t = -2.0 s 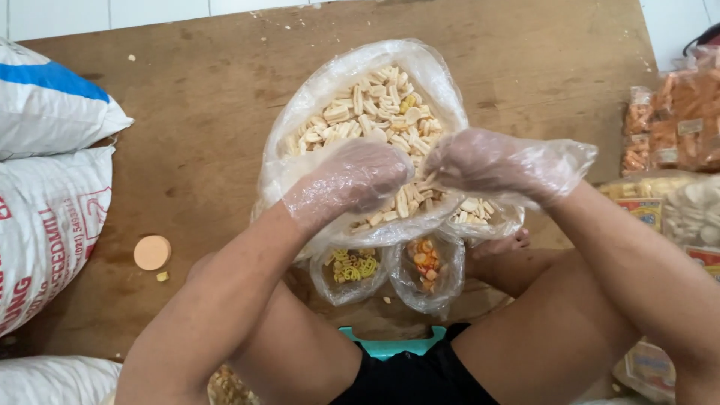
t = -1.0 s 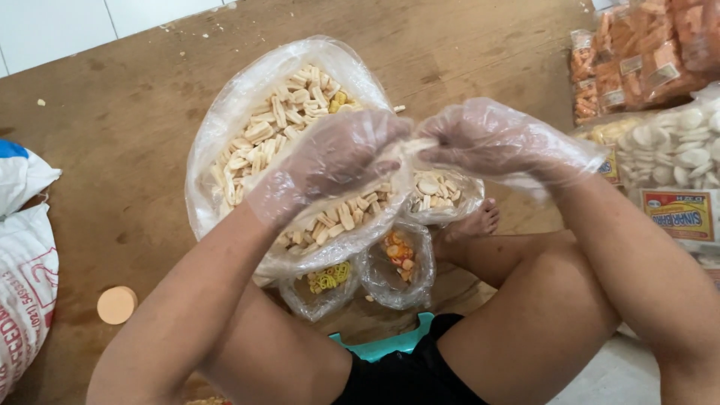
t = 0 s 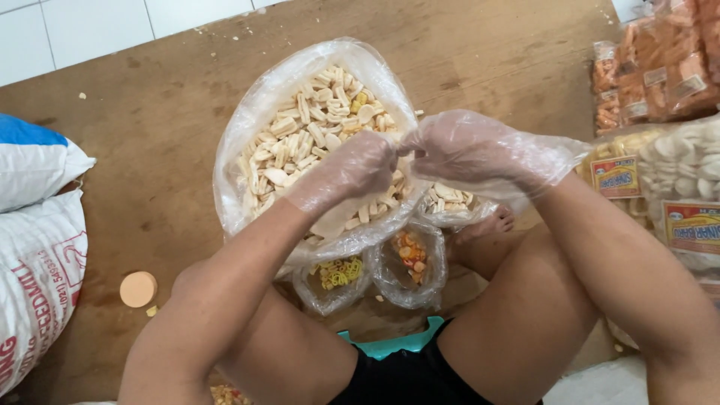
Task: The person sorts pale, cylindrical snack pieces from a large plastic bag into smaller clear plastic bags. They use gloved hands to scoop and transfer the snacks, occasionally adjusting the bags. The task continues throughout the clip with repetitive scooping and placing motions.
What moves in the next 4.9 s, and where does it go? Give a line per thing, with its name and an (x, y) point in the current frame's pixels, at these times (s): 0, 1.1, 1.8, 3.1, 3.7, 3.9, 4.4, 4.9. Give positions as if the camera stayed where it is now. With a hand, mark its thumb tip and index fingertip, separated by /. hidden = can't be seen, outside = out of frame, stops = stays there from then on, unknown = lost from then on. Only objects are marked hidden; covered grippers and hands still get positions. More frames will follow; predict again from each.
left hand: (384, 182)/(389, 182) (405, 159)/(404, 162) (349, 223)/(353, 211) (284, 202)/(317, 180) (303, 203)/(320, 199) (318, 204)/(327, 206) (327, 193)/(351, 192) (377, 171)/(388, 163)
right hand: (413, 177)/(414, 170) (430, 183)/(415, 150) (427, 179)/(413, 168) (401, 153)/(398, 165) (408, 189)/(406, 184) (379, 224)/(379, 213) (398, 199)/(407, 199) (458, 186)/(463, 177)

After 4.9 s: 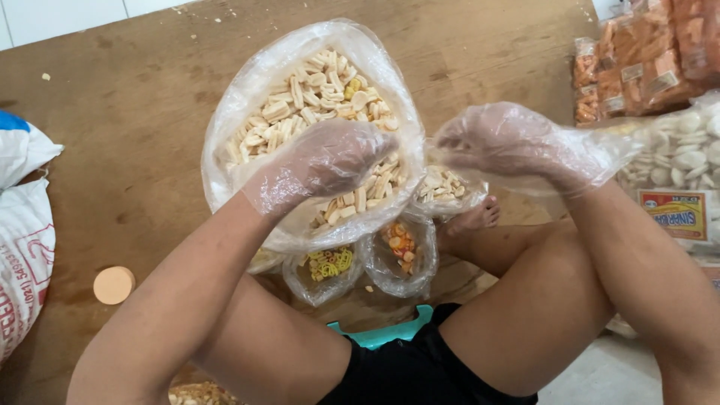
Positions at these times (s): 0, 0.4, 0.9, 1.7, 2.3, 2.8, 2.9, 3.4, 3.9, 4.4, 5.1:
left hand: (364, 147)/(375, 139) (399, 175)/(412, 145) (339, 191)/(344, 189) (313, 181)/(320, 187) (332, 173)/(354, 160) (376, 189)/(395, 168) (377, 191)/(393, 170) (374, 199)/(379, 181) (360, 205)/(355, 190) (375, 184)/(369, 184) (362, 188)/(360, 186)
right hand: (444, 163)/(448, 155) (409, 177)/(428, 179) (438, 161)/(445, 156) (387, 171)/(391, 179) (448, 165)/(442, 152) (415, 176)/(429, 178) (427, 173)/(441, 178) (415, 182)/(440, 180) (454, 171)/(478, 160) (391, 178)/(411, 169) (419, 164)/(431, 153)

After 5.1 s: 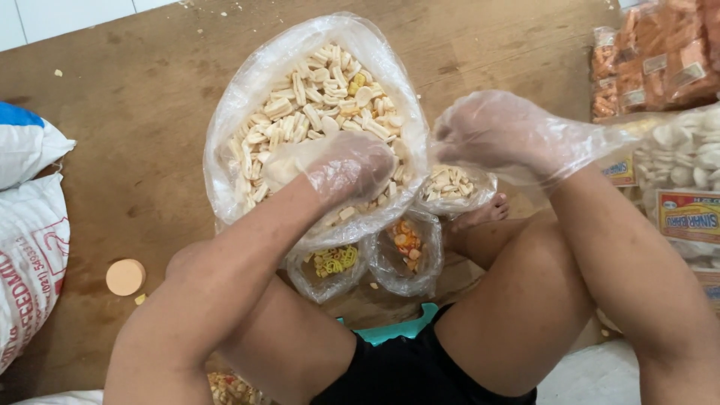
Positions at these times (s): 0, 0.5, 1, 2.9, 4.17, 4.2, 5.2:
left hand: (370, 184)/(368, 182) (388, 170)/(389, 166) (362, 184)/(358, 185) (351, 188)/(346, 204) (349, 192)/(357, 185) (346, 192)/(356, 185) (326, 164)/(342, 152)
right hand: (429, 161)/(442, 149) (408, 179)/(416, 176) (426, 167)/(430, 159) (437, 173)/(449, 167) (416, 188)/(416, 179) (407, 189)/(409, 181) (373, 181)/(383, 184)

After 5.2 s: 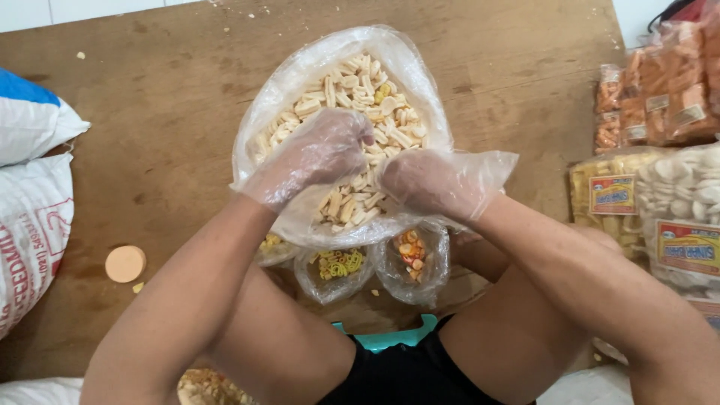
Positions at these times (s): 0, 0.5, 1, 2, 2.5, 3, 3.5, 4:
left hand: (355, 170)/(370, 160) (354, 171)/(368, 160) (395, 167)/(399, 157) (443, 144)/(437, 142) (373, 125)/(406, 135) (410, 157)/(406, 162) (405, 162)/(397, 170) (324, 180)/(317, 178)
right hand: (393, 191)/(402, 194) (407, 194)/(419, 195) (483, 167)/(475, 153) (433, 175)/(470, 172) (474, 166)/(485, 156) (461, 141)/(442, 132) (461, 169)/(485, 178) (451, 148)/(455, 138)

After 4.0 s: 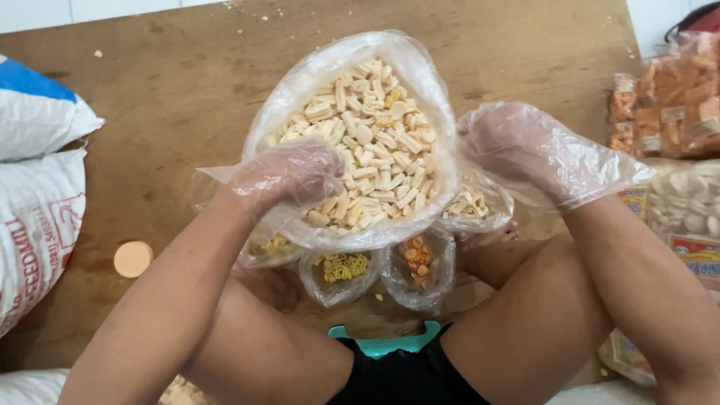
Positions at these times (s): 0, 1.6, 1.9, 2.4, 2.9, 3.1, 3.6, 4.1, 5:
left hand: (334, 188)/(327, 185) (325, 174)/(326, 167) (336, 178)/(337, 172) (335, 177)/(331, 170) (359, 152)/(348, 168) (366, 158)/(353, 164) (350, 180)/(343, 182) (332, 186)/(340, 183) (335, 178)/(328, 181)
right hand: (464, 159)/(468, 149) (369, 185)/(387, 181) (374, 185)/(394, 180) (387, 186)/(401, 181) (451, 191)/(459, 182) (481, 188)/(483, 183) (407, 153)/(402, 136) (356, 184)/(372, 176) (386, 181)/(404, 177)

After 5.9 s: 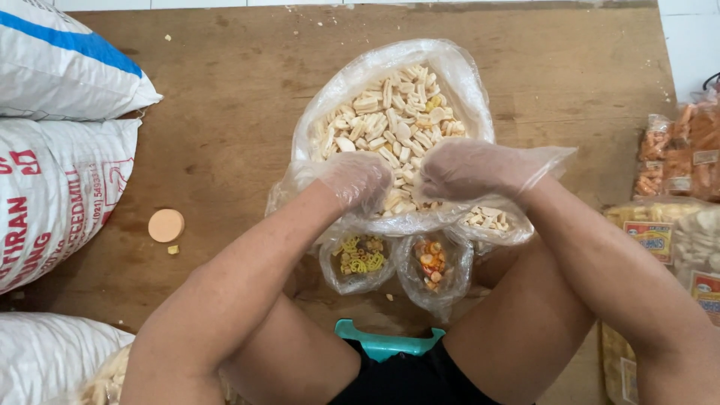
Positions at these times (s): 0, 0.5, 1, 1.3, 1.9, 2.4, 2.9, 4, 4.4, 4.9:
pale ridged snack piece: hidden hidden hidden hidden hidden hidden hidden hidden (438, 160) (510, 174)
left hand: (376, 188)/(367, 203) (375, 194)/(369, 203) (372, 200)/(369, 193) (359, 189)/(359, 195) (354, 185)/(355, 193) (376, 180)/(378, 191) (393, 167)/(389, 182) (412, 152)/(400, 174) (399, 165)/(394, 181) (372, 189)/(371, 190)
right hand: (422, 191)/(445, 196) (432, 202)/(442, 191) (447, 196)/(468, 194) (491, 172)/(502, 163) (518, 199)/(555, 201) (501, 148)/(521, 170) (418, 182)/(427, 172) (414, 162)/(422, 170) (453, 162)/(462, 173) (516, 179)/(512, 177)

